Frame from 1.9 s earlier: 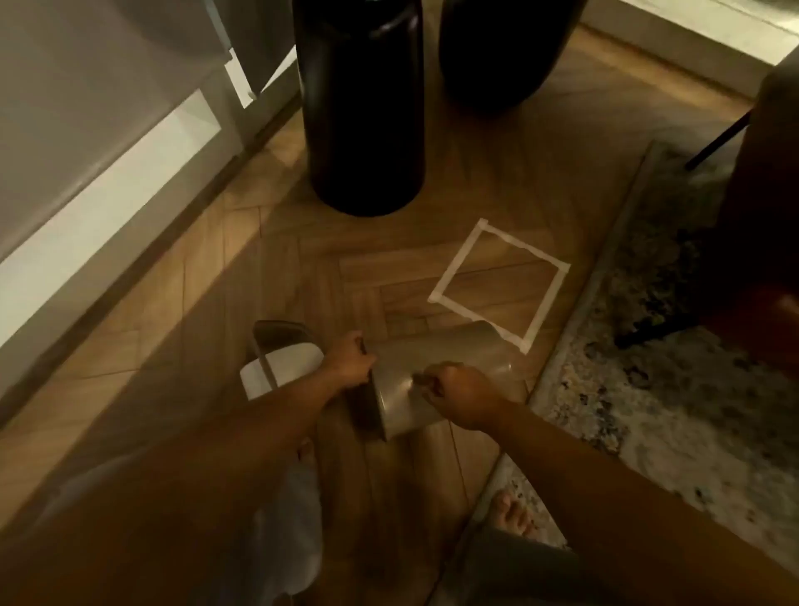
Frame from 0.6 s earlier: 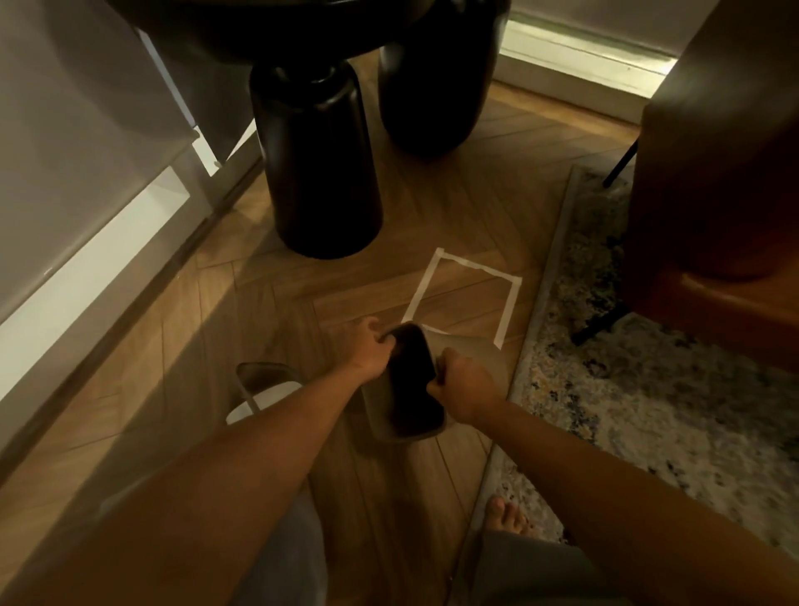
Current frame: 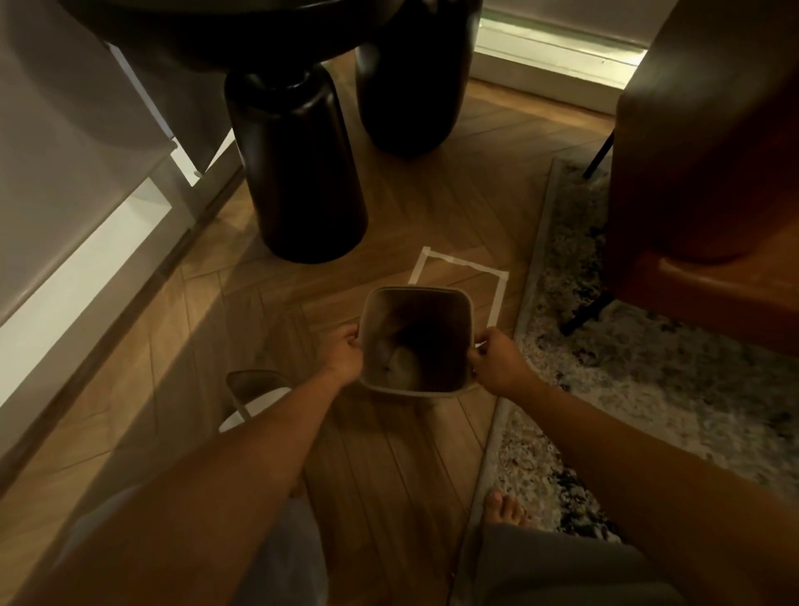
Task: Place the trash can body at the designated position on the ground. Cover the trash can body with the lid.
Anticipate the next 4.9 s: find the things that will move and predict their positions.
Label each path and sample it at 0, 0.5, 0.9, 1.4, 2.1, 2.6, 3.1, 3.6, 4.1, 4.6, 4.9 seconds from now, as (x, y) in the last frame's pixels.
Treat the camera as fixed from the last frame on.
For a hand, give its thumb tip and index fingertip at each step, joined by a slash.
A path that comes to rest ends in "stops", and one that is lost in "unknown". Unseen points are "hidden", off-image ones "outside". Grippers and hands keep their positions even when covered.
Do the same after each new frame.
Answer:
beige plastic trash can body: (417, 341) (429, 369) (436, 377) (437, 383) (427, 378) stops
beige lid with white swing flap: (253, 399) (253, 399) (253, 399) (253, 399) (253, 399) (249, 417) (228, 347) (295, 263) (408, 273) (429, 275) (438, 316)
left hand: (355, 338)/(362, 328) (372, 351)/(377, 339) (377, 359)/(382, 348) (347, 339)/(344, 334) (218, 378)/(224, 388) (230, 393)/(245, 395) (258, 342)/(253, 335) (324, 312)/(326, 295) (384, 289)/(382, 259) (369, 265)/(372, 269) (393, 304)/(387, 298)
right hand: (470, 349)/(473, 346) (483, 384)/(489, 381) (482, 399)/(493, 396) (443, 335)/(454, 314) (277, 370)/(278, 357) (260, 417)/(265, 406) (283, 319)/(283, 330) (363, 268)/(357, 283) (456, 293)/(449, 298) (491, 312)/(477, 305) (493, 353)/(495, 331)

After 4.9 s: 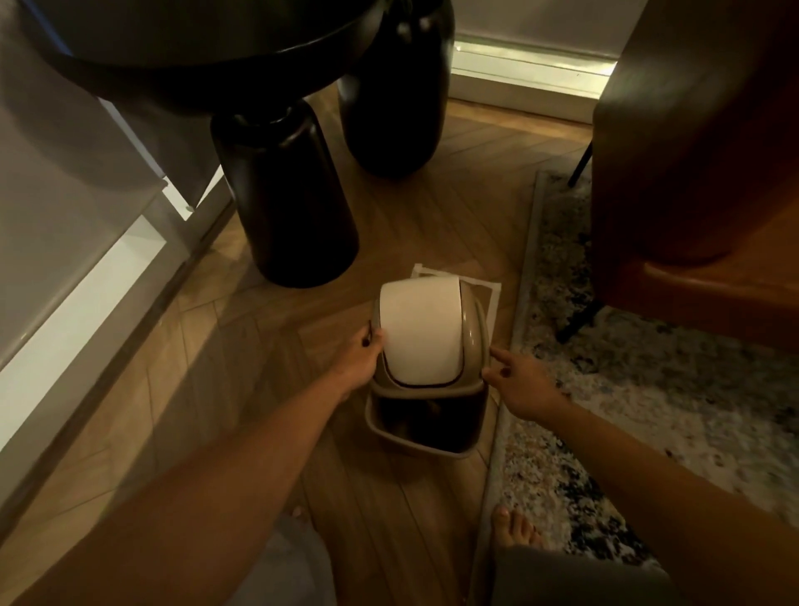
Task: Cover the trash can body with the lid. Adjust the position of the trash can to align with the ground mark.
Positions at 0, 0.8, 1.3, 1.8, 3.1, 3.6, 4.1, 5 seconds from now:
beige plastic trash can body: (426, 422) (426, 422) (426, 422) (426, 422) (426, 422) (426, 422) (426, 422) (420, 457)
beige lid with white swing flap: (428, 335) (434, 379) (433, 388) (433, 384) (429, 384) (425, 389) (419, 390) (426, 390)
left hand: (382, 326)/(377, 320) (395, 375)/(376, 364) (392, 385)/(374, 373) (389, 387)/(371, 369) (413, 327)/(418, 316) (390, 362)/(388, 353) (382, 366)/(371, 356) (388, 440)/(369, 401)
right hand: (485, 368)/(486, 346) (478, 433)/(482, 393) (479, 448)/(476, 418) (476, 445)/(478, 403) (455, 337)/(451, 330) (419, 390)/(425, 351) (423, 378)/(428, 343) (451, 454)/(475, 396)

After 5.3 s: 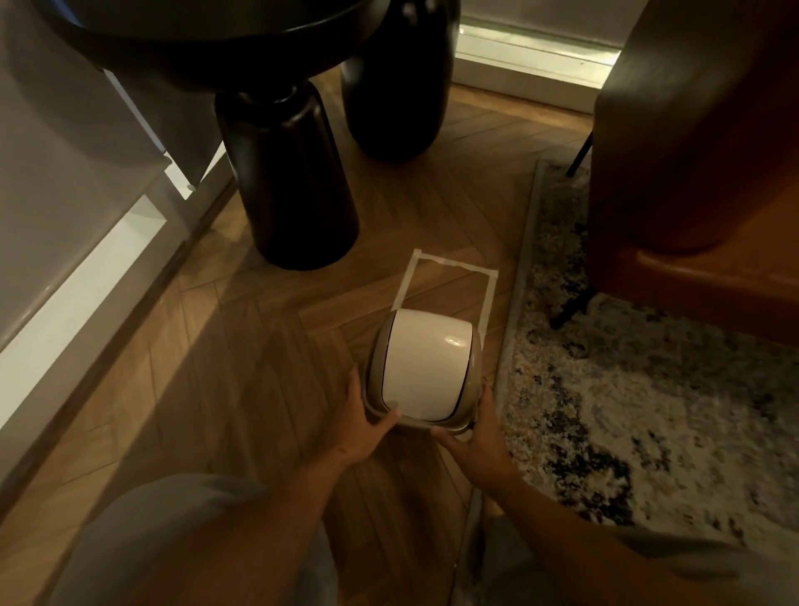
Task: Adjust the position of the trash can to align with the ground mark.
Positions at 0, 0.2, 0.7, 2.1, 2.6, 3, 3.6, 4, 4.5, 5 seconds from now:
beige plastic trash can body: (418, 429) (419, 427) (415, 418) (436, 289) (442, 262) (440, 250) (441, 255) (447, 268) (454, 285) (456, 300)
beige lid with white swing flap: (426, 366) (426, 366) (427, 352) (449, 230) (452, 203) (451, 191) (454, 197) (466, 213) (467, 226) (472, 238)
left hand: (403, 407)/(355, 365) (398, 383)/(366, 356) (385, 364)/(373, 352) (422, 237)/(403, 226) (436, 214)/(409, 205) (420, 190)/(416, 189) (408, 216)/(402, 201) (418, 235)/(413, 218) (420, 254)/(413, 238) (421, 261)/(417, 243)
right hand: (429, 428)/(474, 372) (426, 420)/(479, 370) (437, 392)/(478, 357) (457, 259)/(487, 233) (461, 229)/(483, 204) (459, 226)/(478, 200) (486, 229)/(492, 212) (494, 255)/(502, 242) (506, 267)/(514, 253) (504, 279)/(511, 268)

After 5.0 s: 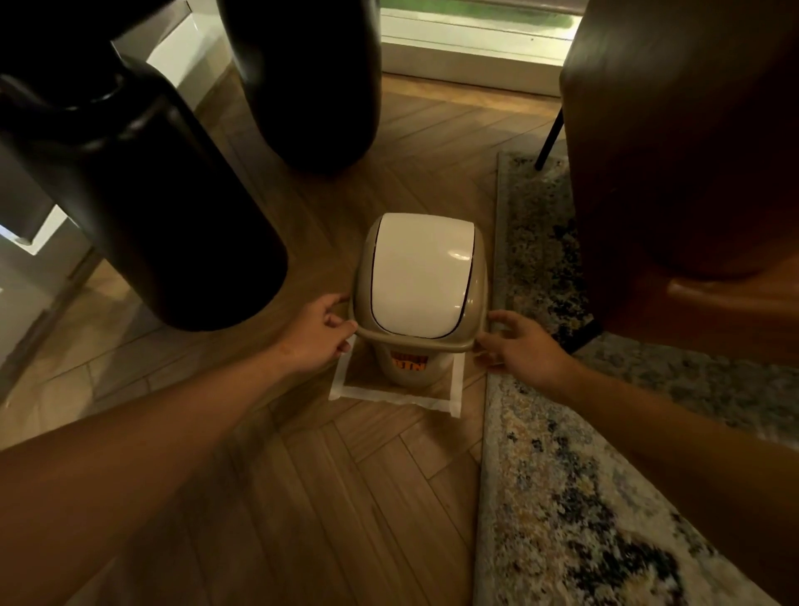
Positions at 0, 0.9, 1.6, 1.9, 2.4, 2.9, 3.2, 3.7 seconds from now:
beige plastic trash can body: (413, 364) (402, 345) stops
beige lid with white swing flap: (422, 279) (414, 262) stops
left hand: (352, 322)/(345, 292) (384, 317)/(369, 249) (384, 321)/(366, 240) (381, 320)/(363, 240) (381, 318)/(365, 242) (370, 318)/(359, 258) (354, 317)/(340, 275) (358, 320)/(340, 281)
right hand: (475, 336)/(484, 313) (426, 333)/(465, 261) (432, 333)/(463, 244) (429, 332)/(461, 246) (430, 331)/(461, 253) (440, 335)/(459, 273) (453, 327)/(467, 285) (457, 330)/(474, 288)

